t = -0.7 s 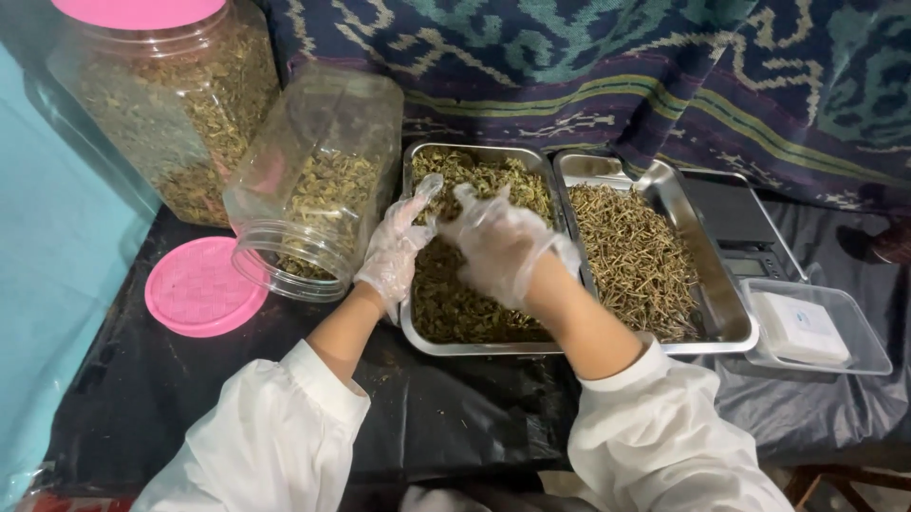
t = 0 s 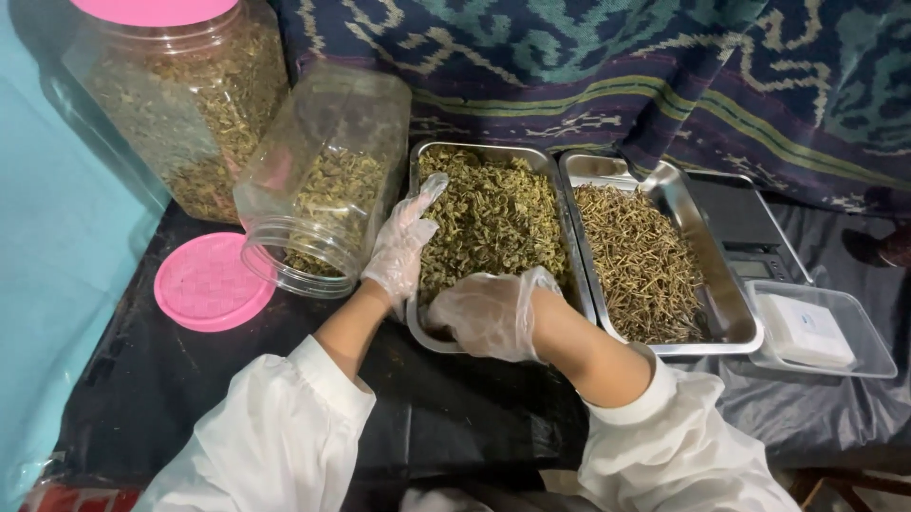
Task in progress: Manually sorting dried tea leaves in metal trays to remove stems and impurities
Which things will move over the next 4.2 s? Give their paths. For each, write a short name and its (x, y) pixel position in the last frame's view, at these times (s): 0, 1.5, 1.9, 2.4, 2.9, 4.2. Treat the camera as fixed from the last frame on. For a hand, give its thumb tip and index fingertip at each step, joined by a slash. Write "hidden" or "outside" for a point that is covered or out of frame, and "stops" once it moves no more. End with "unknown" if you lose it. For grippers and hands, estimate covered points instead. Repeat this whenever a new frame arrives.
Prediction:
right hand: (481, 305)/(461, 284) (485, 239)/(452, 223) (505, 226)/(472, 206) (530, 214)/(523, 210) (499, 282)/(467, 250) (513, 216)/(501, 222)

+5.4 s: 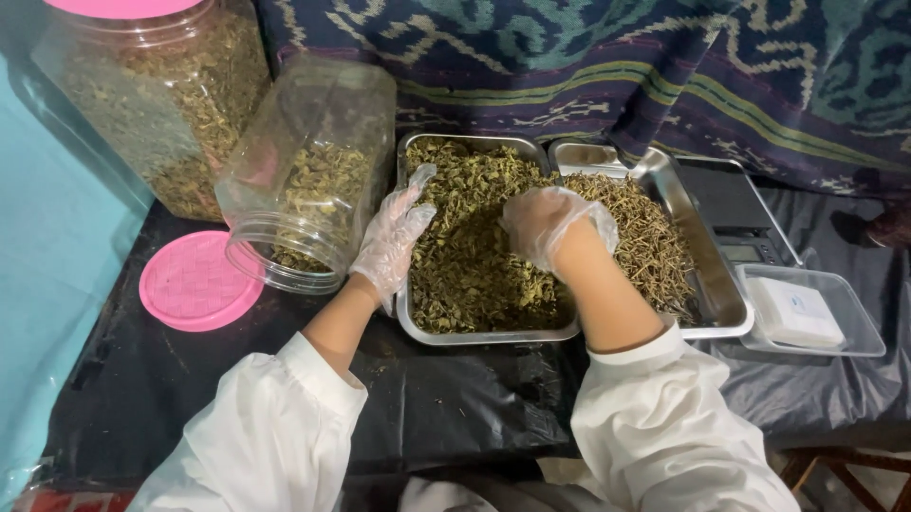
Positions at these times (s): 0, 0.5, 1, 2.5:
right hand: (532, 239)/(538, 237) (536, 234)/(523, 233) (628, 205)/(638, 211) (525, 224)/(529, 225)

